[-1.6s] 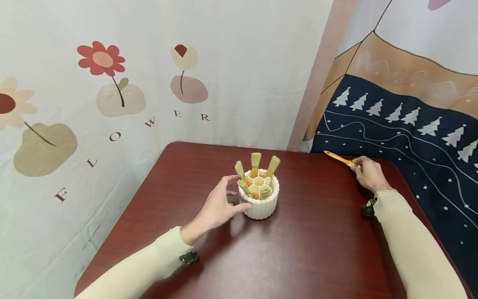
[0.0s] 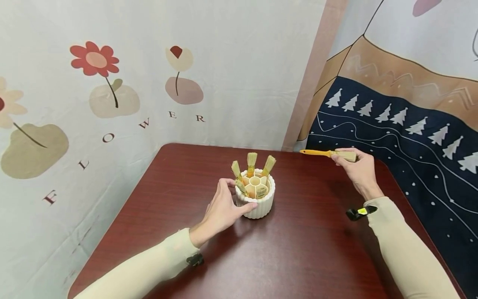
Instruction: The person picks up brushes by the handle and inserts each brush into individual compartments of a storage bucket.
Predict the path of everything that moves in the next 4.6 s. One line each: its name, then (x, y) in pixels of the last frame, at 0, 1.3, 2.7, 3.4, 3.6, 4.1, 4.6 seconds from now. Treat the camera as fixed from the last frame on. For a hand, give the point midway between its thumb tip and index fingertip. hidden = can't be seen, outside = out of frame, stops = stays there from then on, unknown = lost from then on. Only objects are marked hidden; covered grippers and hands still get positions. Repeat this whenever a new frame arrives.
yellow-handled paintbrush: (329, 154) (312, 161) (280, 175) (274, 182) (273, 185) (272, 189) (270, 190)
right hand: (330, 153) (313, 156) (277, 175) (270, 185) (269, 187) (267, 191) (265, 192)

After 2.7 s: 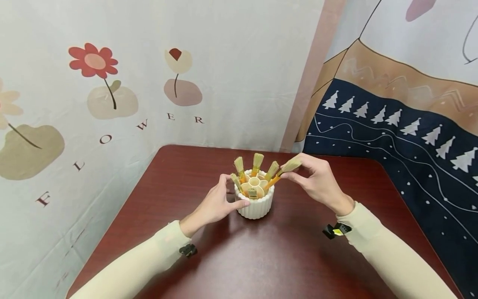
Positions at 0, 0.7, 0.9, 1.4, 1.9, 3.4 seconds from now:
yellow-handled paintbrush: (279, 175) (273, 182) (272, 185) (271, 189) (269, 190) (271, 186)
right hand: (277, 175) (270, 185) (268, 187) (267, 192) (264, 193) (273, 193)

